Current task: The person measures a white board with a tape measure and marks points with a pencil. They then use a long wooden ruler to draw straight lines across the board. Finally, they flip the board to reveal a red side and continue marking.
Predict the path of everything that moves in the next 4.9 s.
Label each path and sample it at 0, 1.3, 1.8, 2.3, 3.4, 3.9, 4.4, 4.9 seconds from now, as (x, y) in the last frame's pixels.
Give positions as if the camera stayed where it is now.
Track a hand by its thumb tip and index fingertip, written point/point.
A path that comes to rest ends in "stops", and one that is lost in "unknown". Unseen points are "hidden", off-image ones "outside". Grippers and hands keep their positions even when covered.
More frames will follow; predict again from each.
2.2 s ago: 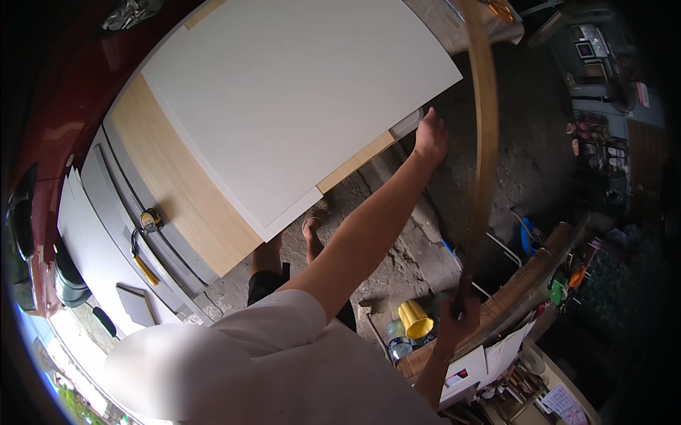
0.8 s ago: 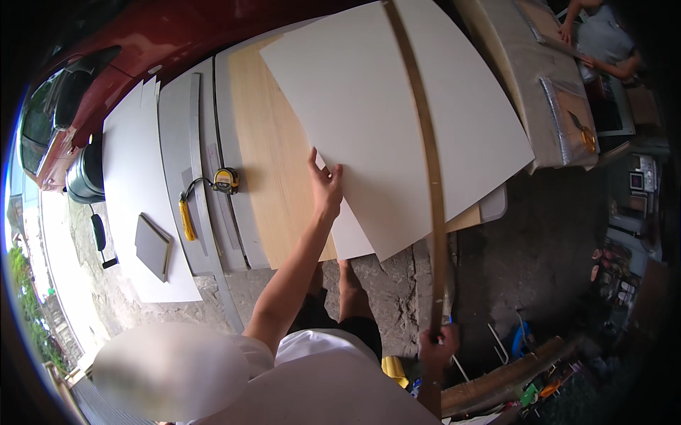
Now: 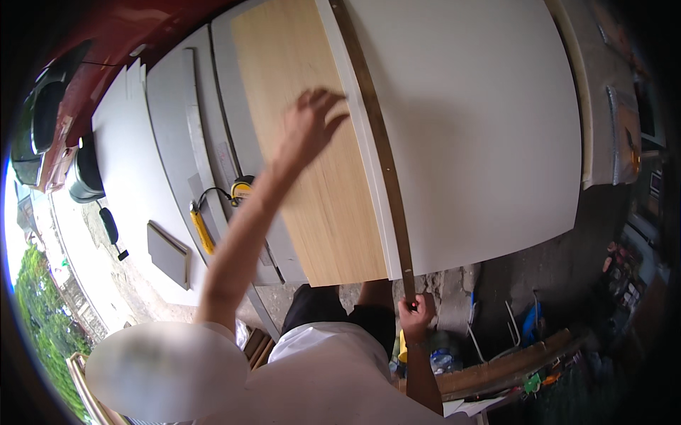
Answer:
large white board: (463, 122) (463, 122) (463, 122) (463, 122) (463, 122) (463, 122) (478, 141) (486, 122)
long wooden ruler: (381, 143) (382, 145) (378, 134) (377, 129) (377, 180) (385, 164) (468, 151) (465, 138)
yellow pencil: hidden hidden (439, 209) hidden (425, 302) hidden hidden hidden
left hand: (348, 114)/(348, 100) (347, 74)/(364, 74) (365, 106)/(367, 79) (375, 120)/(366, 80) (359, 111)/(355, 73) (394, 265)/(376, 236) (420, 227)/(374, 210) (383, 196)/(364, 188)
right hand: (404, 296)/(413, 302) (396, 271)/(407, 263) (449, 202)/(444, 199) outside (413, 310)/(421, 300) (415, 303)/(423, 306) (457, 299)/(465, 302) (457, 296)/(463, 297)

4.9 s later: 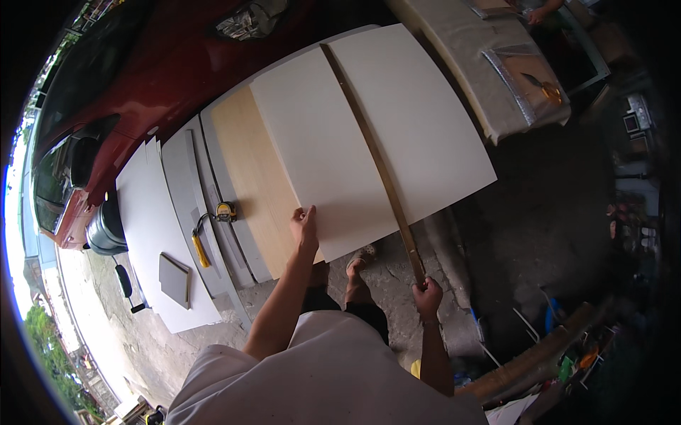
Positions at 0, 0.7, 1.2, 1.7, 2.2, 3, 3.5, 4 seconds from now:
large white board: (372, 133) (349, 135) (359, 139) (344, 127) (347, 144) stops
long wooden ruler: (375, 154) (476, 131) (379, 171) (343, 180) (315, 178) stops
left hand: (315, 206)/(306, 207) (259, 136)/(260, 128) (293, 76)/(290, 73) (275, 97)/(275, 83) (275, 129)/(289, 127) (278, 131)/(289, 129) stops
right hand: (416, 287)/(423, 286) (456, 306)/(461, 313) (389, 305)/(399, 312) (375, 306)/(380, 310) (369, 292)/(379, 289) (349, 253)/(354, 240) stops

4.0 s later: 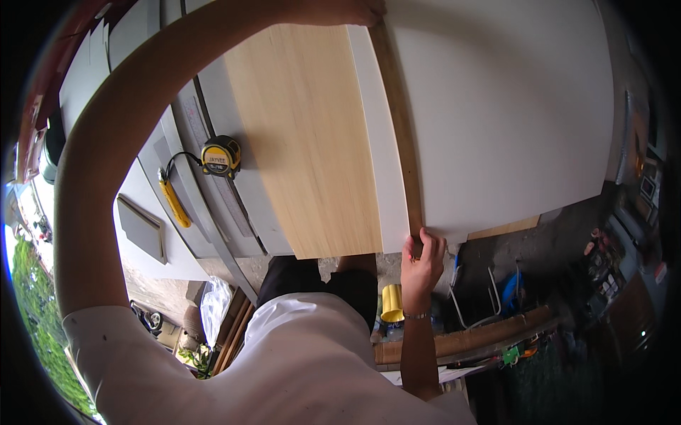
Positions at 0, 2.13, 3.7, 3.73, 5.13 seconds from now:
large white board: (495, 106) (495, 106) (510, 106) (510, 105) (492, 90)
long wooden ruler: (402, 127) (398, 139) (567, 179) (567, 178) (568, 174)
left hand: (356, 19)/(379, 15) (382, 84)/(369, 19) (406, 109)/(365, 101) (406, 108)/(362, 95) outside
right hand: (411, 238)/(423, 230) (405, 105)/(407, 81) (461, 316)/(461, 319) (461, 315)/(462, 318) (452, 325)/(453, 330)

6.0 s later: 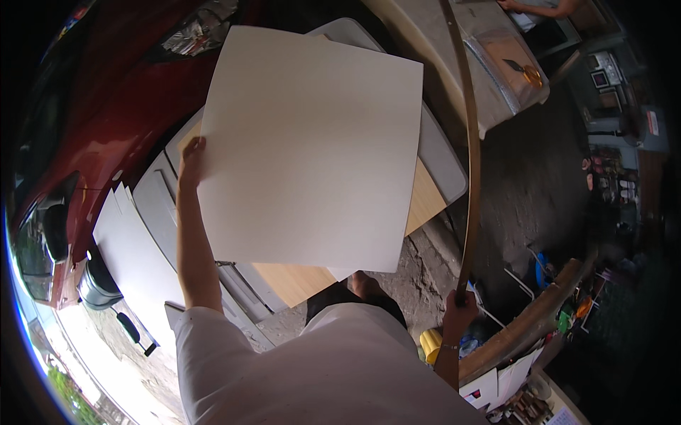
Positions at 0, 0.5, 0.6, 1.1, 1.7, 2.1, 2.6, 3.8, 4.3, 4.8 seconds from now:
large white board: (314, 149) (310, 173) (314, 172) (310, 179) (305, 201) stops
long wooden ruler: (473, 138) (438, 137) (434, 130) (420, 114) (419, 104) (420, 122) (287, 202) (282, 223) (278, 223) (285, 225)
left hand: (203, 138)/(209, 141) (229, 215)/(231, 214) (233, 221)/(231, 216) (236, 225)/(225, 218) (224, 303)/(223, 300) (292, 282)/(269, 271) (275, 226)/(245, 202) (263, 198)/(230, 156) (260, 196)/(227, 156) unknown
right hand: (452, 291)/(456, 296) (459, 269)/(464, 270) (464, 260)/(470, 259) (467, 220)/(473, 218) (469, 217)/(477, 216) (454, 264)/(460, 270) (348, 301)/(356, 308) (335, 307)/(343, 304) stops

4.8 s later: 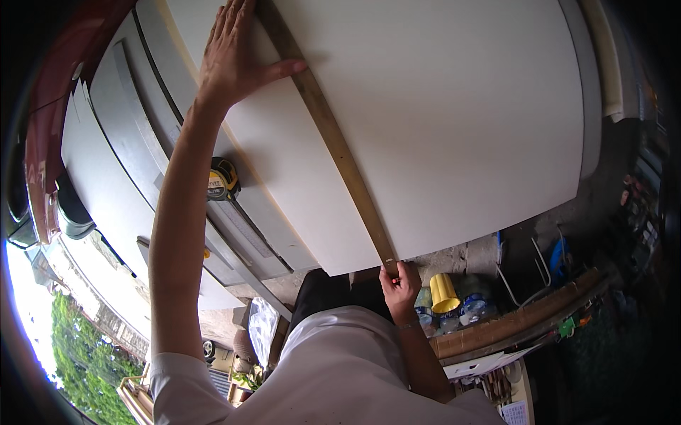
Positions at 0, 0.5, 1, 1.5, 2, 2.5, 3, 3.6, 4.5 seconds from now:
long wooden ruler: (327, 125) (324, 123) (311, 112) (315, 112) (303, 103) (299, 114) (348, 136) (336, 141) (562, 38)
short clear plastic ruler: (238, 220) (238, 220) (238, 220) (238, 220) (238, 220) (238, 220) (238, 220) (238, 220) (222, 239)
right hand: (380, 267)/(392, 260) (381, 268)/(393, 260) (383, 267)/(395, 268) (426, 271)/(431, 259) outside outside (404, 230)/(403, 207) (390, 266)/(405, 264) (564, 198)/(569, 200)

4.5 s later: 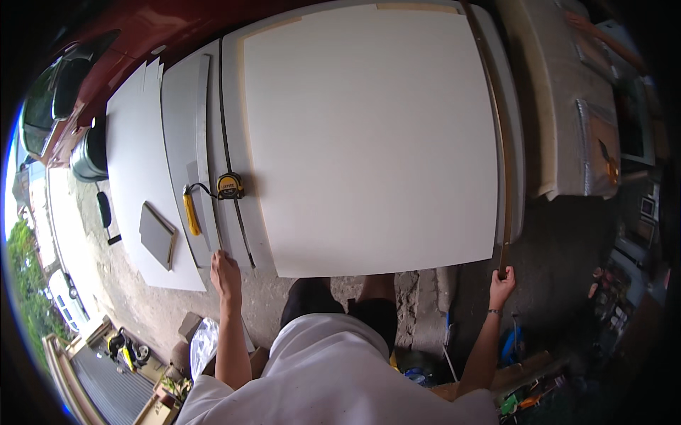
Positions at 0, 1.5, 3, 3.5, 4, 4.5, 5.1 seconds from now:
long wooden ruler: (503, 133) (421, 100) stops
short clear plastic ruler: (216, 223) (320, 149) (319, 147) (319, 147) (318, 147) (356, 144) (368, 142)
yellow pencil: hidden (396, 172) (347, 134) (343, 134) (348, 176) (405, 134) (391, 130)
left hand: (226, 260)/(224, 257) (333, 180)/(326, 125) (332, 178)/(327, 124) (331, 174)/(326, 125) (332, 173)/(325, 125) (365, 169)/(359, 119) (375, 169)/(371, 117)
right hand: (496, 270)/(502, 272) (391, 168)/(390, 159) (342, 133)/(341, 124) (338, 134)/(337, 125) (343, 176)/(343, 164) (399, 135)/(401, 128) (387, 129)/(385, 121)

